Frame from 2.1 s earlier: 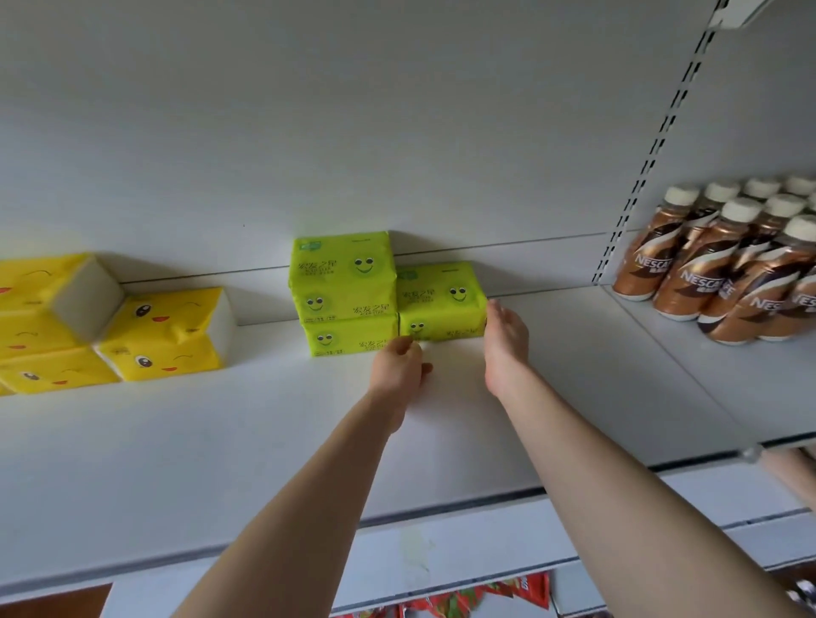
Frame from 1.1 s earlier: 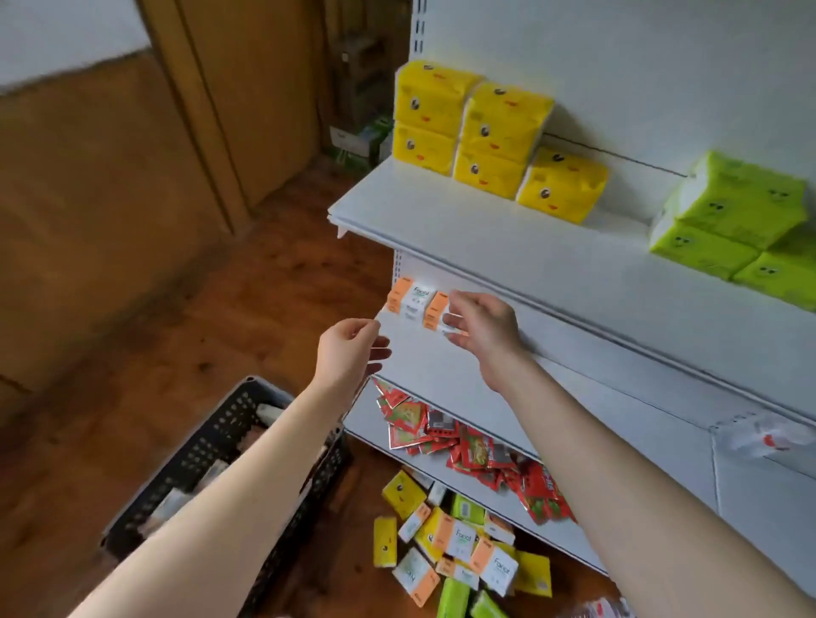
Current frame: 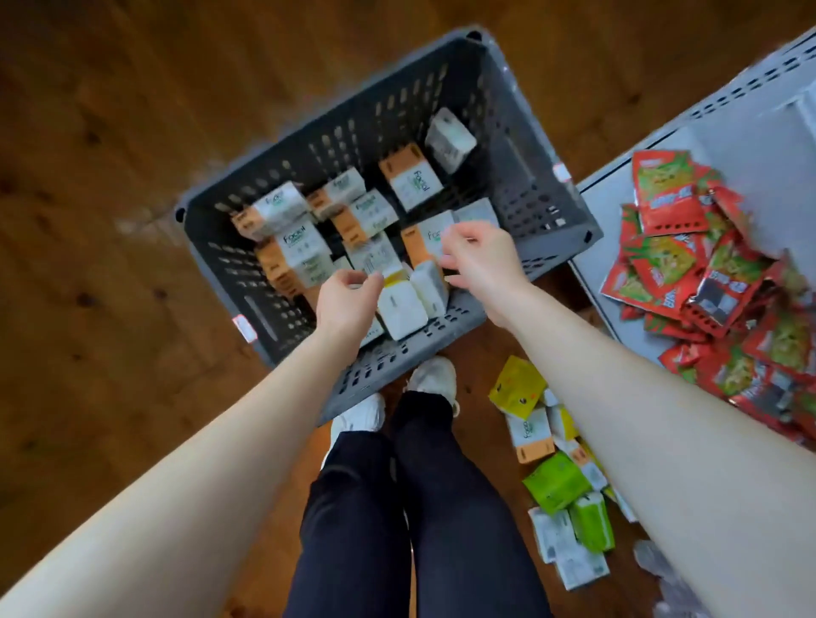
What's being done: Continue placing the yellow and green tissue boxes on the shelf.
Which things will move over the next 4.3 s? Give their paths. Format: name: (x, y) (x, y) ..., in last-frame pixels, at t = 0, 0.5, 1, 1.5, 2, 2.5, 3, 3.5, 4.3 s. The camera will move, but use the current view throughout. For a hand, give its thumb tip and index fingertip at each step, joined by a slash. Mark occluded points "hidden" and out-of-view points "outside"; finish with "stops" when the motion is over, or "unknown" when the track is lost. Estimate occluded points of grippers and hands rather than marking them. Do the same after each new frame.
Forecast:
yellow smiley tissue pack: (402, 306) (399, 306) (387, 300) (315, 133) hidden hidden hidden hidden hidden
left hand: (376, 268)/(370, 274) (380, 277)/(373, 286) (374, 269)/(356, 275) (355, 128)/(317, 176) unknown
right hand: (448, 228)/(438, 241) (396, 264)/(395, 276) (405, 260)/(394, 285) (416, 85)/(358, 144) unknown

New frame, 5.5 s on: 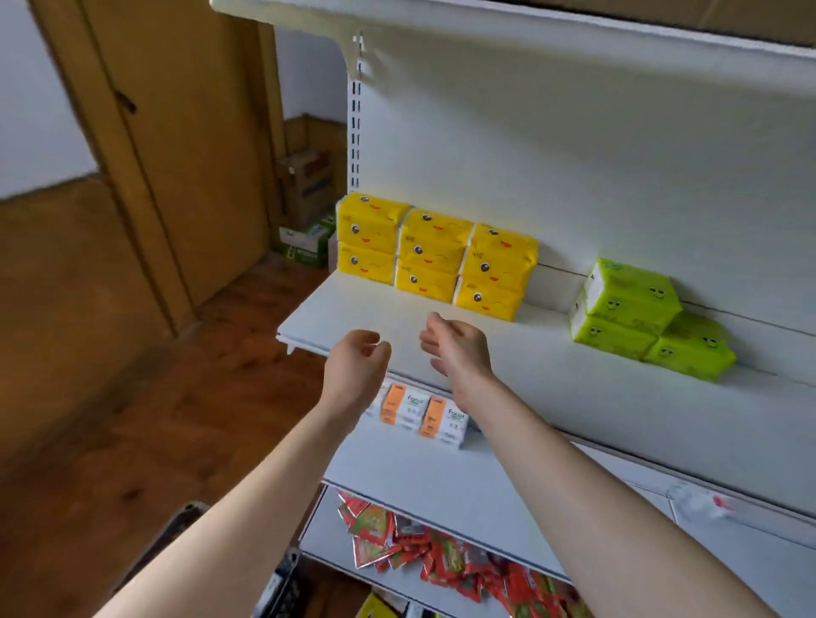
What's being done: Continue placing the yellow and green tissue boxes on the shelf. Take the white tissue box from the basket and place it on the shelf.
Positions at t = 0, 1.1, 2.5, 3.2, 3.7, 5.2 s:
white and orange tissue pack: outside outside (165, 598) (197, 537) (386, 502) (482, 461)
left hand: (383, 338)/(376, 330) outside (163, 605)/(167, 610) (192, 528)/(172, 541) (366, 498)/(362, 494) (473, 475)/(470, 465)
right hand: (430, 317)/(422, 333) outside (190, 593)/(194, 590) (246, 525)/(252, 530) (415, 499)/(412, 499) (490, 465)/(498, 445)

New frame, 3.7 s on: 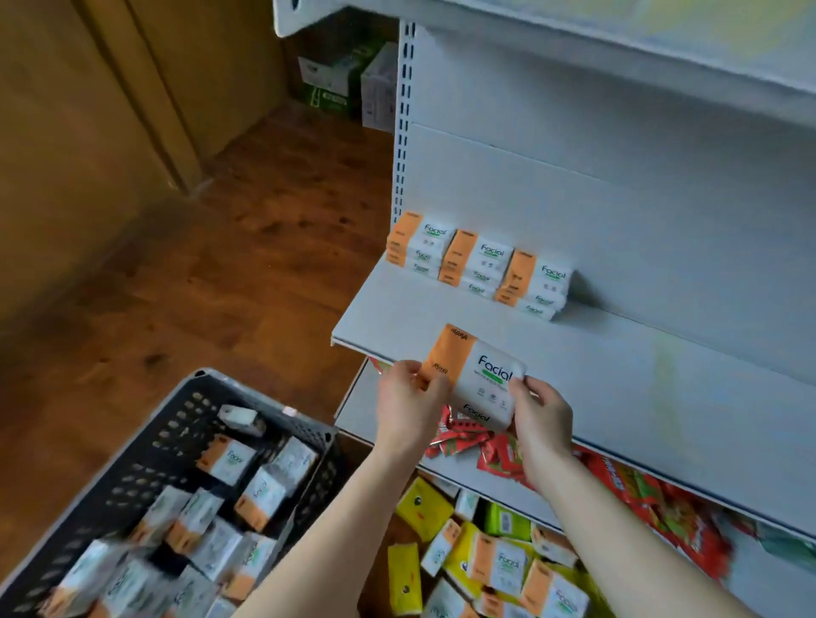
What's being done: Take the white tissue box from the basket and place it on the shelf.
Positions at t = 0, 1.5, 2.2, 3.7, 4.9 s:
white and orange tissue pack: (473, 377) (590, 324) (586, 312) stops
white and orange tissue pack: (84, 577) hidden hidden hidden (72, 590)
left hand: (437, 370)/(428, 364) (576, 354)/(570, 342) (575, 339)/(560, 335) (442, 330)/(439, 315) (102, 559)/(98, 535)
right hand: (513, 377)/(506, 377) (598, 344)/(612, 319) (594, 333)/(609, 308) (457, 320)/(449, 307) (176, 520)/(176, 509)

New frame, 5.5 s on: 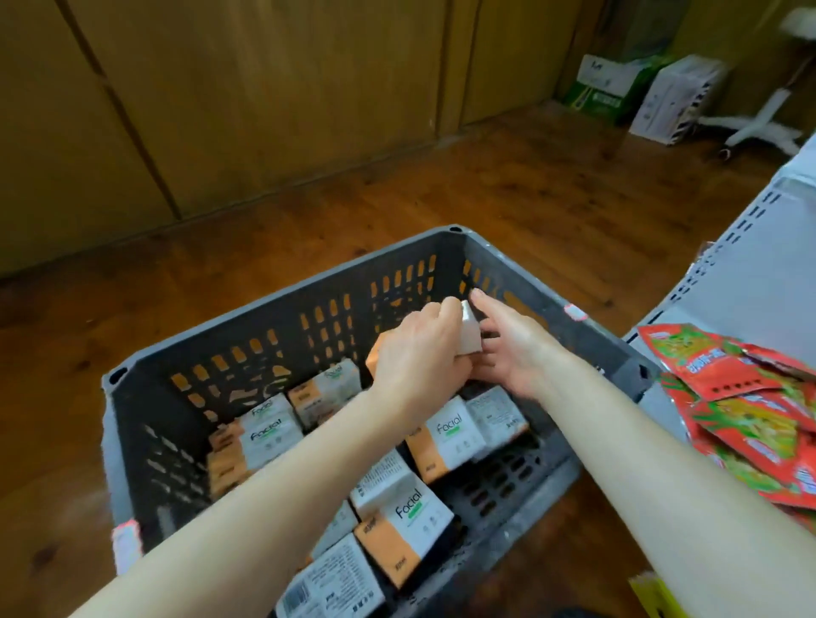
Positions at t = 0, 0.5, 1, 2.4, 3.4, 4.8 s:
white and orange tissue pack: (427, 339) (773, 293) outside outside hidden hidden
white and orange tissue pack: (255, 446) (255, 446) hidden hidden hidden (290, 444)
left hand: (461, 336)/(456, 315) (732, 288)/(731, 293) outside outside (748, 317)/(733, 302) (292, 463)/(288, 454)
right hand: (463, 298)/(454, 321) outside outside outside (757, 305)/(731, 280) (307, 418)/(315, 419)

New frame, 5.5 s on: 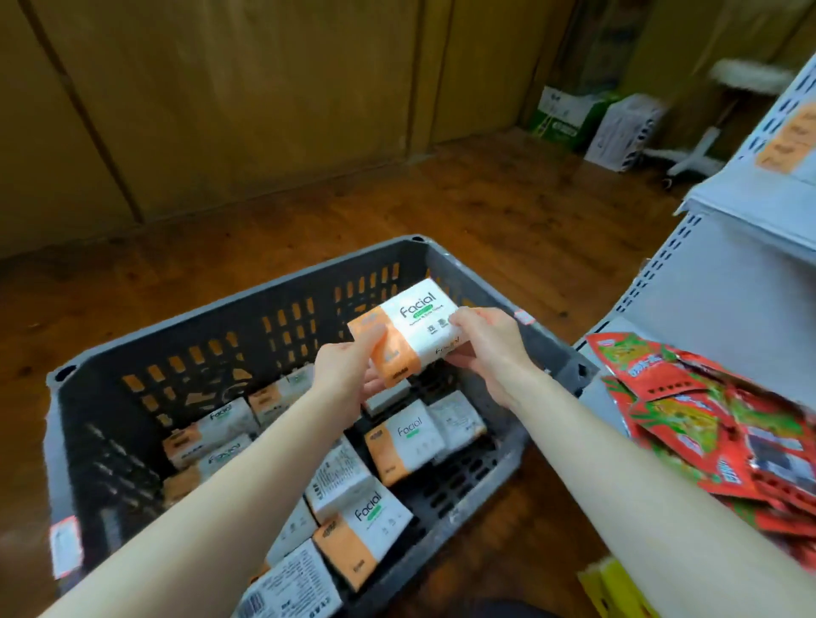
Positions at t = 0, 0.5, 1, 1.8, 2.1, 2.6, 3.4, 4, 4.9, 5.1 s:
white and orange tissue pack: (407, 330) (750, 257) outside outside outside outside outside stops
white and orange tissue pack: (386, 396) (386, 396) (386, 396) (386, 396) (386, 396) (386, 396) (386, 396) (386, 396) (328, 418) (362, 388)
left hand: (384, 328)/(385, 347) (712, 274)/(677, 250) outside outside outside outside outside (496, 324)/(492, 318) (296, 410)/(299, 411) (328, 391)/(326, 392)
right hand: (448, 319)/(448, 322) outside outside outside outside outside outside (500, 320)/(490, 306) (339, 393)/(343, 402) (372, 357)/(382, 357)

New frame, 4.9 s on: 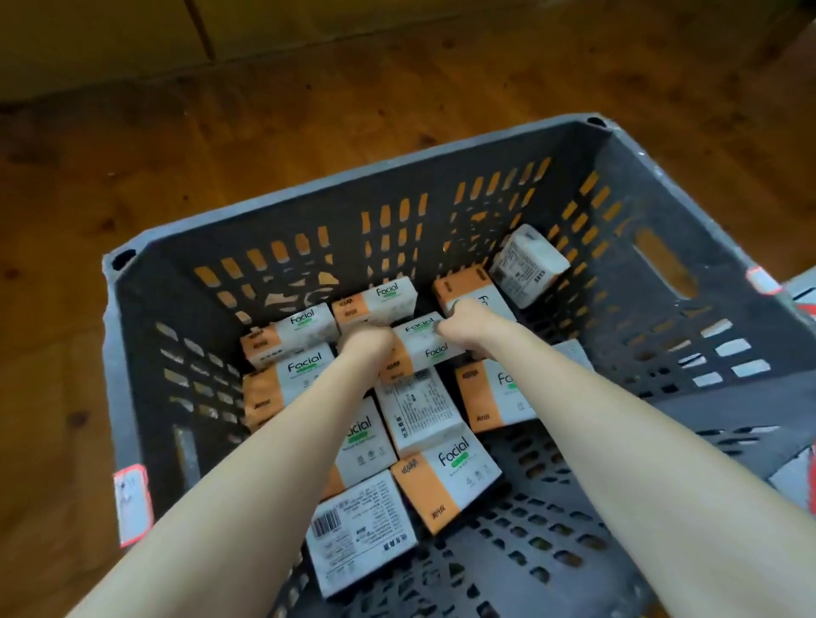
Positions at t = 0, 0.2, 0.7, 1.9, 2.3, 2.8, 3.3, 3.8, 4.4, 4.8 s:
white and orange tissue pack: (418, 345) (471, 324) outside hidden hidden hidden hidden hidden hidden hidden
left hand: (384, 331)/(389, 335) (427, 318)/(424, 319) (792, 247)/(756, 233) unknown
right hand: (439, 323)/(442, 334) (494, 289)/(513, 296) outside unknown

